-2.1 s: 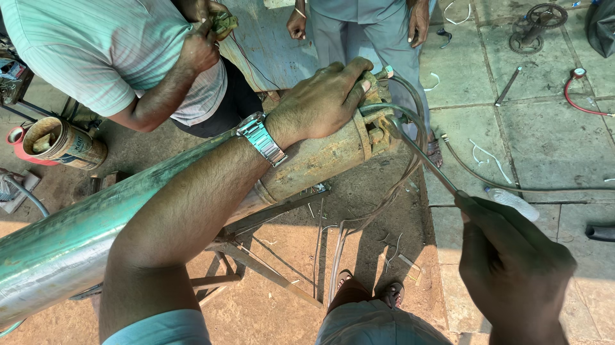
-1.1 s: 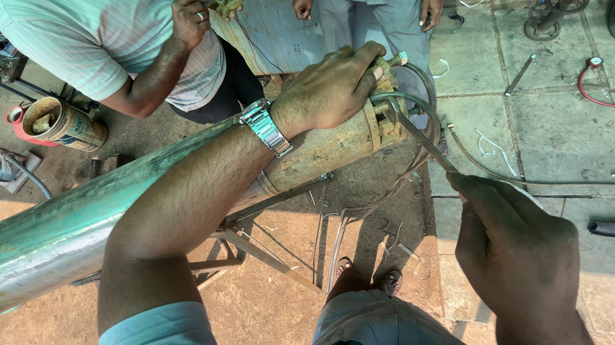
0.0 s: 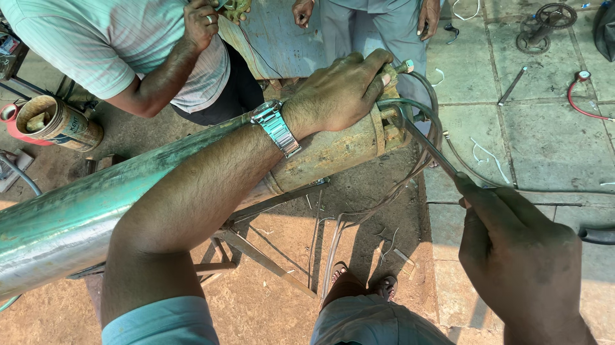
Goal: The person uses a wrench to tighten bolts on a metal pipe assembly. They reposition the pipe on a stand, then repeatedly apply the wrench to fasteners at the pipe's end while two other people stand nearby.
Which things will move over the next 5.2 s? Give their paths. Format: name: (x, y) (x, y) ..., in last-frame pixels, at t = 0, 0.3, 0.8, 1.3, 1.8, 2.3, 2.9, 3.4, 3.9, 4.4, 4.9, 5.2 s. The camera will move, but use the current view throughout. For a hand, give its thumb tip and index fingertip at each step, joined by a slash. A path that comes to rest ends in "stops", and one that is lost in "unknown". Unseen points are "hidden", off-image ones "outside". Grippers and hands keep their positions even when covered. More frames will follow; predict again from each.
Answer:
steel combination wrench: (440, 158) (431, 160) (437, 149) (433, 155) (438, 147) (437, 148) (434, 146) (435, 155) (440, 153) (419, 160) (422, 160) (417, 161)
long metal pipe assembly: (195, 184) (197, 186) (201, 185) (202, 181) (200, 183) (199, 181) (201, 183) (198, 185) (197, 184) (197, 181) (193, 183) (181, 192)
right hand: (478, 206)/(472, 188) (455, 216)/(449, 187) (481, 203)/(466, 174) (471, 211)/(460, 185) (487, 194)/(468, 165) (474, 202)/(460, 169) (477, 203)/(459, 170) (465, 209)/(457, 181) (479, 209)/(468, 177) (439, 238)/(431, 190) (445, 222)/(437, 186) (426, 209)/(422, 180)

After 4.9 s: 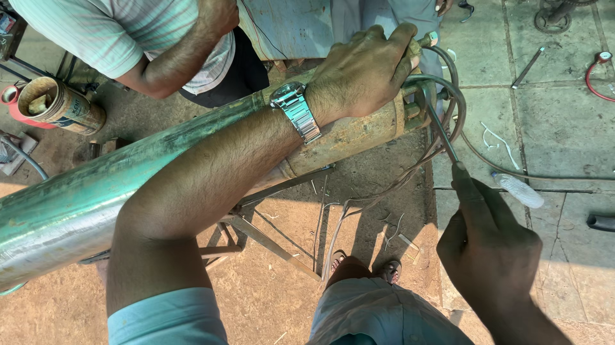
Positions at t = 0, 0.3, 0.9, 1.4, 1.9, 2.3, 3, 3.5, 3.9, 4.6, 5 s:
steel combination wrench: (446, 144) (438, 145) (446, 158) (450, 163) (490, 132) (496, 124) (468, 117) (494, 138) (446, 169) (446, 172) (437, 170)
long metal pipe assembly: (207, 167) (195, 175) (189, 184) (191, 185) (195, 181) (204, 179) (204, 180) (202, 181) stops
right hand: (467, 208)/(461, 171) (445, 195)/(443, 165) (451, 202)/(465, 176) (463, 202)/(469, 181) (540, 163)/(530, 136) (560, 151)/(550, 132) (533, 180)/(504, 129) (543, 188)/(537, 153) (467, 211)/(475, 188) (455, 211)/(462, 192) (456, 209)/(463, 192)

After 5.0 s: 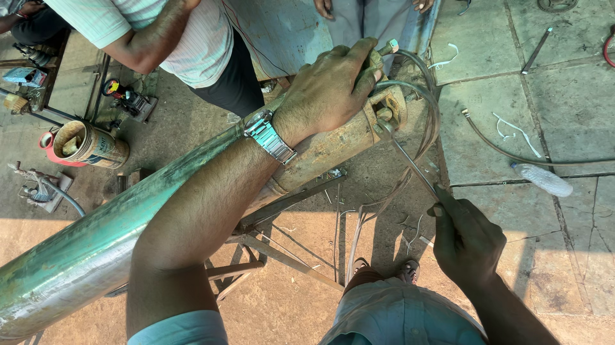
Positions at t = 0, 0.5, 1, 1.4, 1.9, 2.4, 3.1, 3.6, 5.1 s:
left hand: (376, 75)/(368, 40) (376, 76)/(368, 39) (378, 75)/(369, 38) (376, 76)/(368, 39) (378, 75)/(370, 39) (387, 85)/(370, 39) (384, 79)/(369, 39) (384, 79)/(369, 38) (378, 75)/(368, 37)

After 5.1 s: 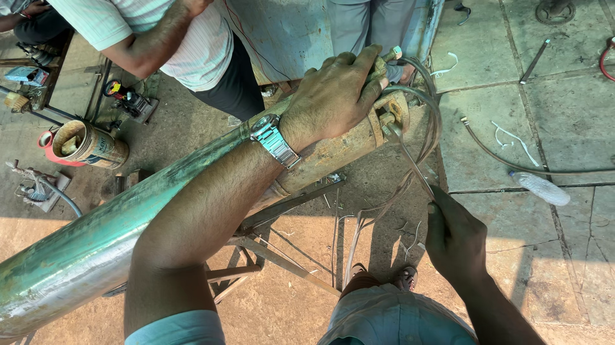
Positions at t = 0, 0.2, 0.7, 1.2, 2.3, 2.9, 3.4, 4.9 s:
steel combination wrench: (417, 172) (432, 171) (414, 183) (434, 186) (484, 138) (428, 100) (442, 90) (508, 77)
long metal pipe assembly: (197, 207) (197, 207) (197, 208) (199, 207) (213, 184) (235, 165) (238, 160) (234, 158)
shiny hex nut: hidden hidden hidden hidden hidden (410, 113) (421, 106) (421, 87)
left hand: (381, 84)/(371, 47) (381, 84)/(372, 45) (380, 85)/(372, 45) (393, 102)/(373, 44) (395, 171)/(410, 137) (367, 155)/(405, 47) (365, 167)/(395, 63) (355, 152)/(384, 50)
right hand: (434, 208)/(437, 188) (439, 207)/(442, 188) (424, 209)/(423, 195) (438, 211)/(443, 204) (441, 158)/(440, 150) (416, 104)/(408, 113) (423, 116)/(410, 115) (542, 88)/(528, 82)

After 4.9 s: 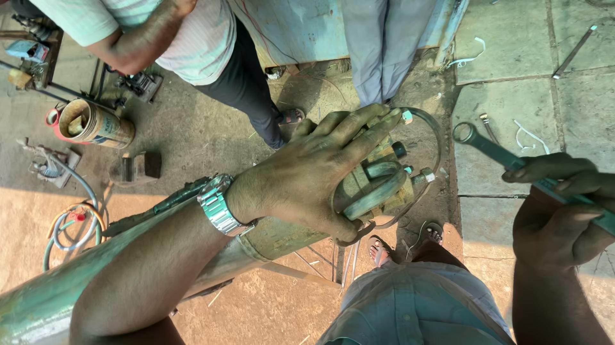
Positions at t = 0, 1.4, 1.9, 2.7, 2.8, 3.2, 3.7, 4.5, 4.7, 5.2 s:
steel combination wrench: (533, 176) (421, 93) (420, 111) (434, 198) (439, 200) (442, 203) (481, 199) (471, 157) (479, 161) (451, 162)
shiny hex nut: (427, 175) (424, 163) (425, 163) (422, 162) (424, 162) (423, 163) (423, 164) (427, 171) (429, 171) (424, 171)
left hand: (345, 237)/(387, 122) (340, 228)/(383, 111) (339, 228)/(382, 112) (341, 232)/(381, 112) (342, 231)/(381, 112) (345, 231)/(381, 111) (345, 228)/(383, 110) (348, 236)/(388, 115) (353, 235)/(390, 114) (360, 249)/(400, 124)
right hand: (573, 208)/(558, 185) (409, 91)/(418, 63) (415, 88)/(413, 88) (442, 203)/(449, 180) (442, 220)/(453, 191) (438, 222)/(434, 228) (456, 201)/(447, 187) (448, 168)/(425, 168) (451, 168)/(428, 174) (435, 173)/(424, 168)

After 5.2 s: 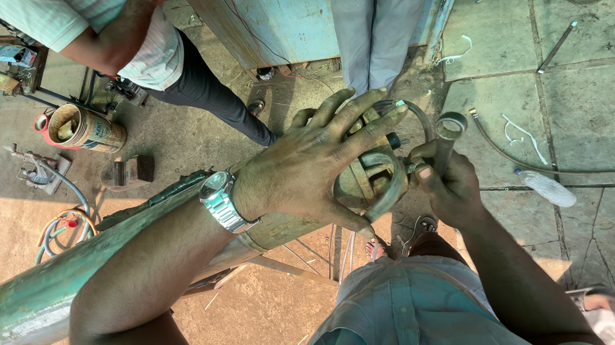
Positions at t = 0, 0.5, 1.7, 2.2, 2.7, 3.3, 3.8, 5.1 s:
steel combination wrench: (443, 157) (465, 150) (442, 142) (470, 133) (457, 141) (448, 137) (463, 129) (390, 141)
long metal pipe assembly: (204, 247) (200, 242) (192, 239) (186, 233) (175, 233) (168, 229) (161, 232) (284, 139)
shiny hex nut: (417, 167) (417, 164) hidden (412, 159) (413, 155) (413, 153) (413, 152) hidden
left hand: (359, 244)/(394, 121) (370, 236)/(417, 172) (368, 235)/(416, 166) (365, 233)/(422, 160) (363, 229)/(423, 155) (365, 227)/(435, 147) (364, 228)/(434, 148) (330, 214)/(370, 152)
right hand: (428, 168)/(417, 164) (433, 156)/(425, 141) (431, 153)/(415, 158) (456, 148)/(421, 154) (456, 145)/(427, 165) (421, 152)/(412, 144) (432, 141)/(427, 144) (369, 159)/(362, 143)

